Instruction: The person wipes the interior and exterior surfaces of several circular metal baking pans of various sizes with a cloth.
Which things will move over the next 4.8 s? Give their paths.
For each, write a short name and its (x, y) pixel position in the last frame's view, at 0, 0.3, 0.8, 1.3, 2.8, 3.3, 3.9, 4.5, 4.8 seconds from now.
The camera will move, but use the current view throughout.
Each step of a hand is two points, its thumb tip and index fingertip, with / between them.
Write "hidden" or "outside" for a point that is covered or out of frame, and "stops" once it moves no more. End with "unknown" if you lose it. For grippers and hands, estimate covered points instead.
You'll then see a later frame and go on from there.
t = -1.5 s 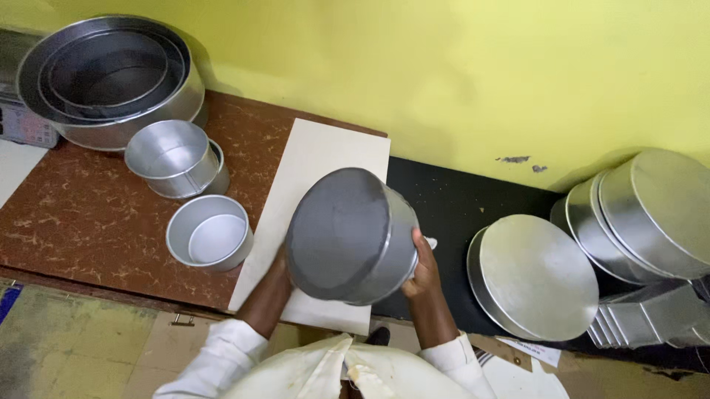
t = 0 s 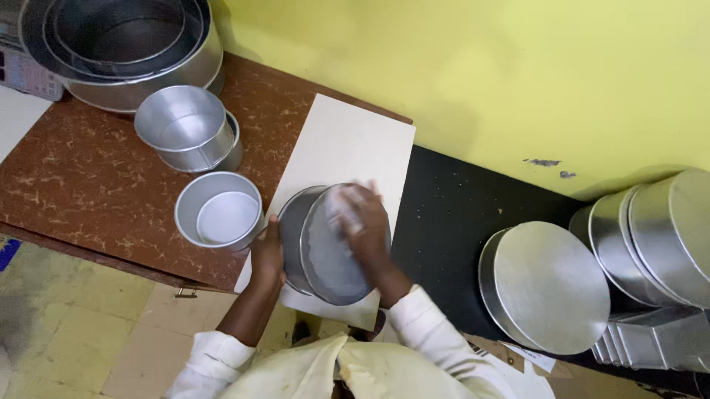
dark gray round baking pan: (331, 244) (334, 241) (343, 243) (384, 225) (377, 242) (394, 254) (386, 244) (391, 258) (380, 243)
crumpled white cloth: (345, 208) (311, 289) (378, 243) (376, 245) (434, 211) (483, 223) (456, 206) (471, 216) (467, 223)
left hand: (270, 221)/(287, 225) (274, 218)/(293, 229) (294, 216)/(313, 221) (349, 230)/(351, 249) (375, 236)/(353, 257) (348, 241)/(323, 249) (367, 240)/(334, 264) (356, 232)/(337, 238) (317, 183)/(326, 207)
right hand: (338, 222)/(339, 202) (314, 291)/(306, 272) (377, 255)/(381, 232) (368, 248)/(368, 226) (419, 213)/(416, 189) (477, 207)/(467, 193) (443, 195)/(448, 171) (455, 196)/(450, 179) (470, 212)/(468, 194)

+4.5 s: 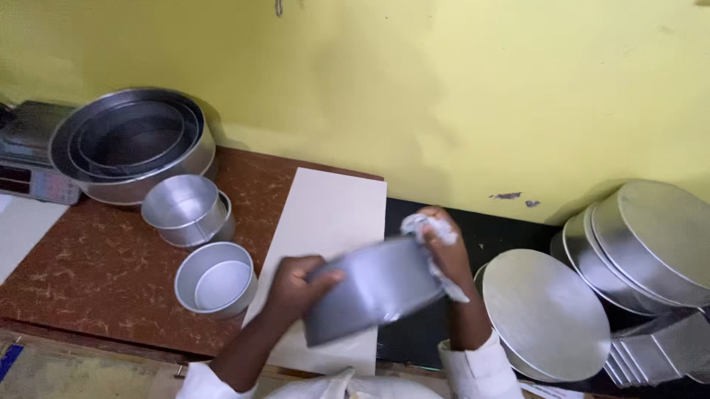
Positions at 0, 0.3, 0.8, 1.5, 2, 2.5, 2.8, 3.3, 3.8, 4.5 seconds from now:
dark gray round baking pan: (372, 289) (358, 276) (369, 292) (81, 314) (109, 284) (144, 290) stops
crumpled white cloth: (435, 242) (428, 245) (429, 249) (448, 321) (471, 342) (557, 374) (601, 393) (585, 379) (617, 335) (462, 287)
wide shallow silver round pan: (544, 315) (544, 315) (544, 315) (544, 315) (544, 315) (544, 315) (544, 315) (540, 308) (563, 242) (385, 274)
left hand: (337, 269)/(322, 278) (299, 233)/(310, 253) (341, 284)/(337, 296) (135, 303)/(111, 308) (158, 284)/(141, 292) (255, 304)/(234, 272) (334, 268)/(304, 252) (497, 257)/(486, 258) (470, 207)/(470, 200) (327, 296)/(312, 259)
right hand: (417, 226)/(412, 213) (426, 234)/(425, 221) (410, 254)/(422, 233) (466, 299)/(453, 298) (496, 324)/(476, 316) (584, 361)/(563, 348) (640, 381)/(616, 380) (601, 363)/(585, 371) (629, 328)/(623, 327) (465, 279)/(458, 275)

